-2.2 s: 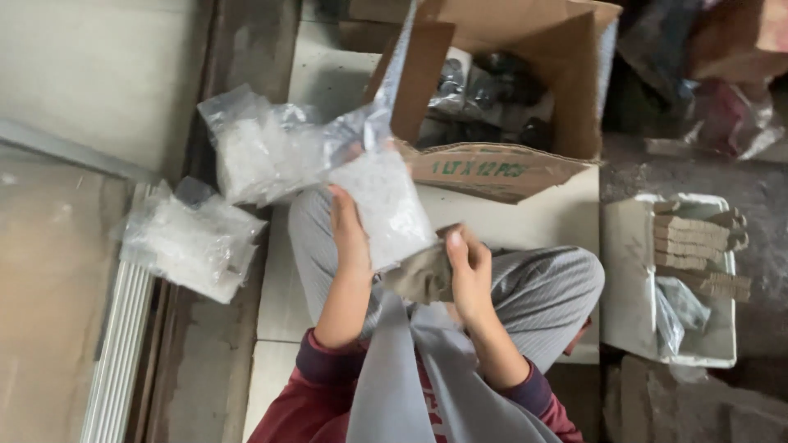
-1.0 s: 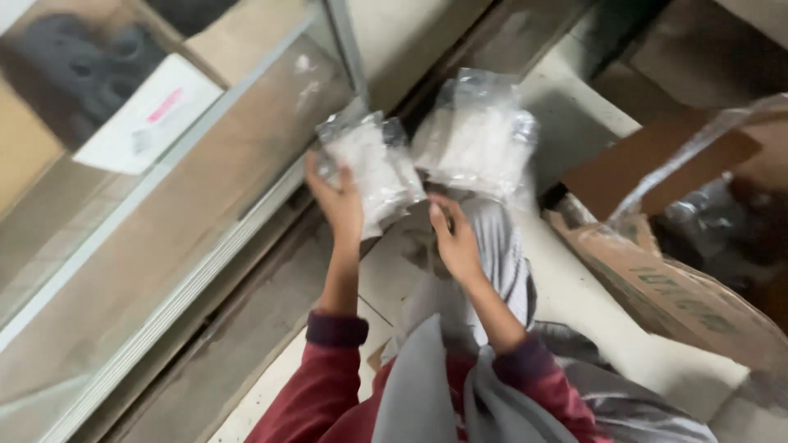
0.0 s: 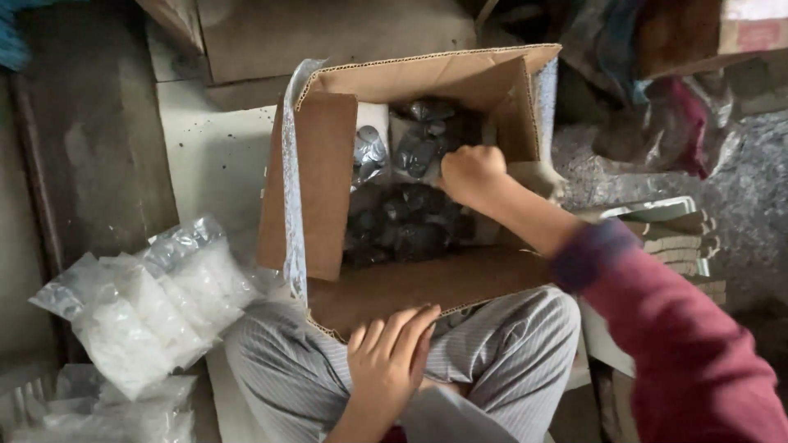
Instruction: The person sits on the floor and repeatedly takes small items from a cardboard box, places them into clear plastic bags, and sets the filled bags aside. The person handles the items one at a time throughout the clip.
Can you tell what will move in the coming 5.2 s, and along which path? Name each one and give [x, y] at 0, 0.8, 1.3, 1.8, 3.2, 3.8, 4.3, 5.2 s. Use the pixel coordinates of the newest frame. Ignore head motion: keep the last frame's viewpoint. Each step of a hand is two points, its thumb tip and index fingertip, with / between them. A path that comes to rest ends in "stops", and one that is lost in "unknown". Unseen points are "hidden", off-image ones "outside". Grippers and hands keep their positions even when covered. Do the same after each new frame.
clear bag of white pieces: [419, 155] [430, 181] outside outside outside outside outside outside
olive-brown wiping cloth: [532, 182] [490, 238] outside outside outside outside outside outside
open cardboard box with green print: [412, 191] [418, 188] [426, 238] stops
left hand: [428, 326]/[436, 309] [434, 354]/[435, 316] outside/[439, 429] outside/[404, 428] outside outside/[450, 421] outside/[410, 410] outside/[400, 405]
right hand: [436, 182]/[461, 186] [446, 204]/[468, 219] outside outside [667, 440]/outside outside outside outside

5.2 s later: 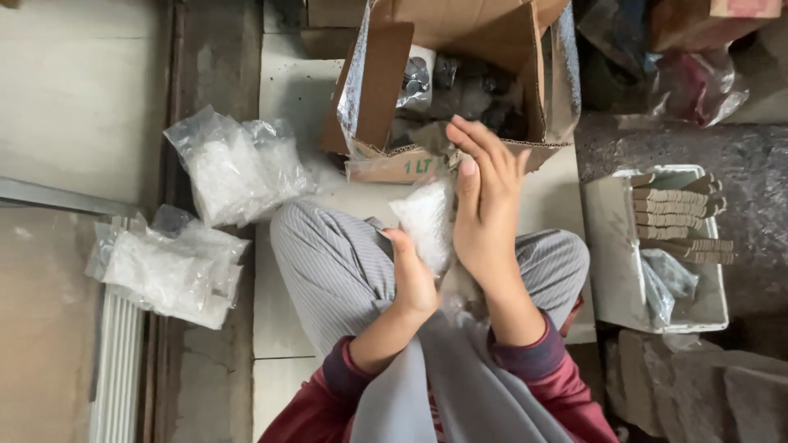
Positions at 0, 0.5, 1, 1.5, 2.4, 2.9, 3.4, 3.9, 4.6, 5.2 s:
clear bag of white pieces: [426, 228] [393, 198] [361, 188] [408, 191] [439, 255] [409, 279] [411, 287] [430, 269] [424, 281] [435, 279]
olive-brown wiping cloth: [446, 154] [474, 211] [447, 260] [439, 263] [474, 277] [440, 234] [455, 291] [462, 274] [472, 268] [483, 271]
left hand: [399, 219]/[416, 198] [323, 169]/[375, 145] [291, 220]/[326, 145] [351, 171]/[377, 157] [436, 251]/[431, 264] [430, 243]/[425, 275] [426, 254]/[428, 270] [430, 257]/[438, 250] [424, 240]/[419, 265] [439, 236]/[413, 275]
right hand: [470, 159]/[448, 129] [506, 195]/[486, 182] [495, 231]/[481, 197] [460, 216]/[458, 229] [464, 249]/[458, 249] [439, 295]/[419, 260] [448, 313]/[435, 298] [453, 267]/[445, 255] [461, 264]/[468, 232] [469, 263]/[481, 216]

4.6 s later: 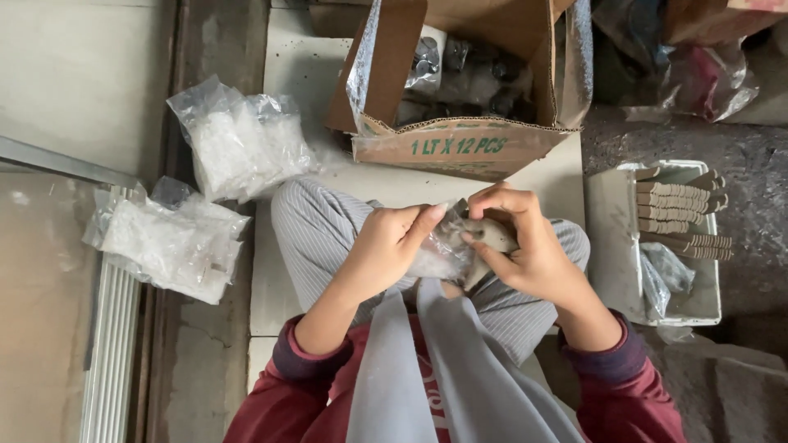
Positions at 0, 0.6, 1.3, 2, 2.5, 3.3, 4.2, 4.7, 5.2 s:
clear bag of white pieces: [433, 252] [445, 250] [440, 256] [444, 266] [430, 223] [463, 231] [454, 197] [423, 196] [433, 223]
olive-brown wiping cloth: [483, 240] [494, 244] [486, 267] [474, 262] [527, 232] [472, 276] [520, 197] [489, 263] [489, 288]
left hand: [435, 211]/[428, 238] [452, 206]/[423, 245] [448, 199]/[416, 243] [468, 253]/[438, 241] [419, 186]/[442, 195] [442, 206]/[478, 218] [368, 183]/[413, 153] [390, 187]/[433, 155] [398, 218]/[452, 188]
right hand: [472, 237]/[482, 203] [479, 236]/[496, 187] [479, 260]/[494, 213] [484, 257]/[464, 198] [541, 246]/[554, 197] [508, 181]/[479, 203] [548, 187]/[505, 202] [517, 296]/[495, 283] [465, 184]/[466, 123]

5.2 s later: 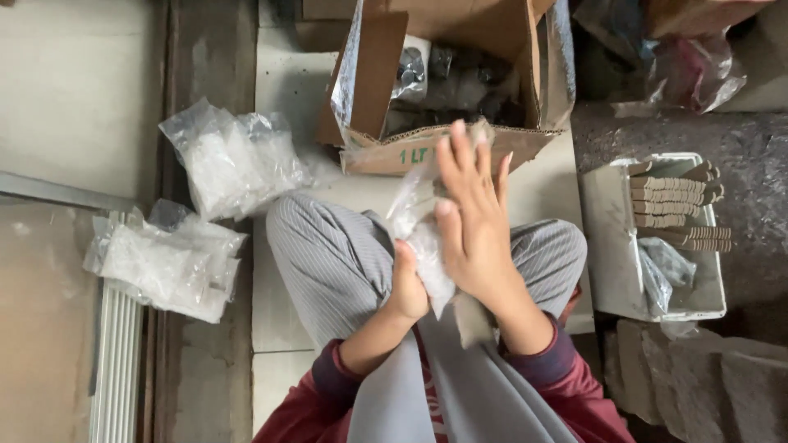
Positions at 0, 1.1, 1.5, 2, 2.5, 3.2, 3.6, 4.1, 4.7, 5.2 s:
clear bag of white pieces: [421, 236] [376, 210] [412, 200] [396, 214] [409, 251] [397, 217] [375, 226] [416, 227] [418, 201] [417, 199]
olive-brown wiping cloth: [473, 302] [434, 233] [486, 208] [453, 253] [438, 202] [472, 222] [414, 282] [473, 245] [415, 259] [407, 187]
left hand: [386, 234]/[438, 201] [319, 203]/[357, 156] [368, 191]/[374, 181] [362, 186]/[408, 171] [382, 245]/[427, 218] [374, 228]/[364, 192] [342, 225]/[324, 203] [367, 232]/[392, 186] [371, 208]/[410, 179] [374, 209]/[397, 185]
right hand: [444, 199]/[440, 140] [452, 223]/[420, 193] [510, 219]/[487, 217] [475, 312]/[441, 263] [449, 215]/[438, 153] [466, 231]/[466, 232] [436, 305]/[394, 279] [562, 194]/[516, 193] [437, 213]/[411, 182] [404, 200]/[392, 170]

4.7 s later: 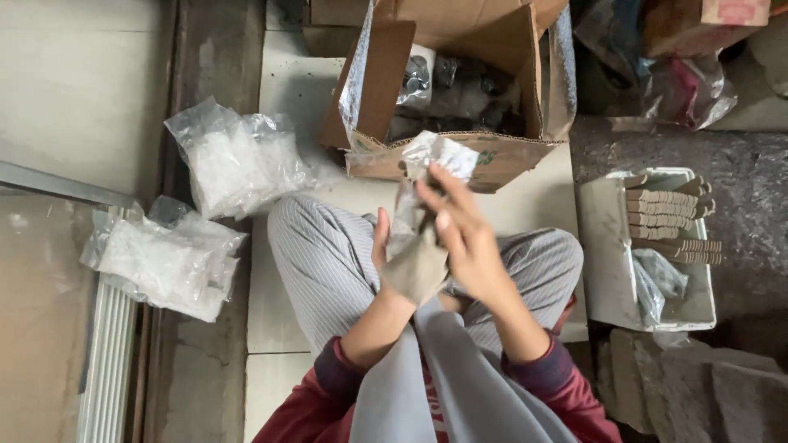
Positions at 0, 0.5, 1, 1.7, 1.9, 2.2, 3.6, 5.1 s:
clear bag of white pieces: [421, 203] [422, 200] [421, 204] [418, 223] [411, 198] [433, 210] [416, 232] [434, 258]
olive-brown wiping cloth: [421, 258] [415, 187] [419, 222] [448, 217] [410, 232] [411, 233] [505, 216] [496, 253]
left hand: [375, 208]/[414, 181] [378, 209]/[402, 186] [385, 203]/[419, 190] [382, 205]/[424, 184] [384, 207]/[426, 187] [386, 210]/[425, 191] [400, 201]/[420, 208] [424, 225]/[434, 250]
right hand: [444, 214]/[419, 183] [411, 200]/[401, 170] [396, 239]/[419, 182] [443, 223]/[437, 206] [411, 264]/[408, 241] [395, 243]/[390, 222] [505, 220]/[507, 184] [466, 251]/[474, 218]

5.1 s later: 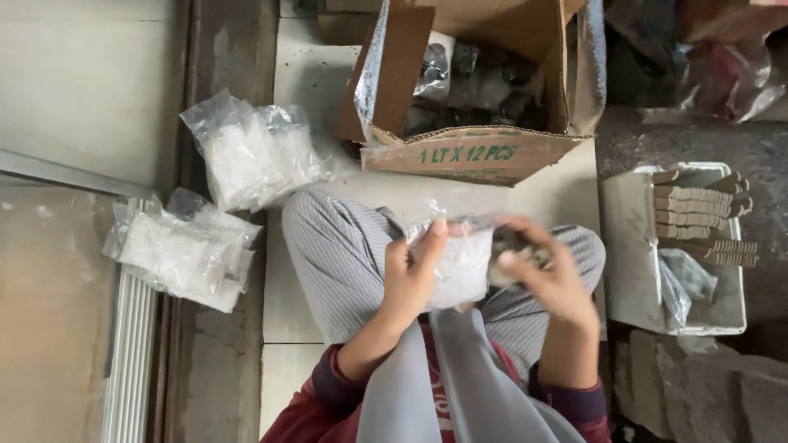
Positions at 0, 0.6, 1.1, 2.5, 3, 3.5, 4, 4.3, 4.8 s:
clear bag of white pieces: [453, 261] [300, 215] [102, 316] hidden hidden hidden hidden [190, 314] [190, 314]
clear bag of white pieces: hidden hidden hidden hidden hidden hidden [413, 124] [477, 70] [465, 179]
olive-brown wiping cloth: [517, 256] [361, 229] [164, 318] [580, 84] hidden hidden hidden [515, 87] [520, 197]
open cardboard box with green print: [473, 80] [473, 80] [473, 80] [468, 74] [465, 84] [457, 70] [461, 53] [465, 39] [474, 33]
left hand: [443, 227]/[453, 252] [276, 234]/[252, 218] [109, 344]/[92, 336] [454, 115]/[459, 97] [447, 119]/[460, 124] [452, 114]/[459, 120] [452, 120]/[457, 122] [454, 136]/[456, 121] [419, 133]/[477, 123]
right hand: [486, 253]/[495, 218] [334, 238]/[336, 220] [157, 333]/[117, 308] [551, 76]/[550, 67] [431, 115]/[410, 107] [394, 107]/[400, 119] [410, 105]/[419, 109] [493, 70]/[504, 75] [492, 176]/[501, 167]

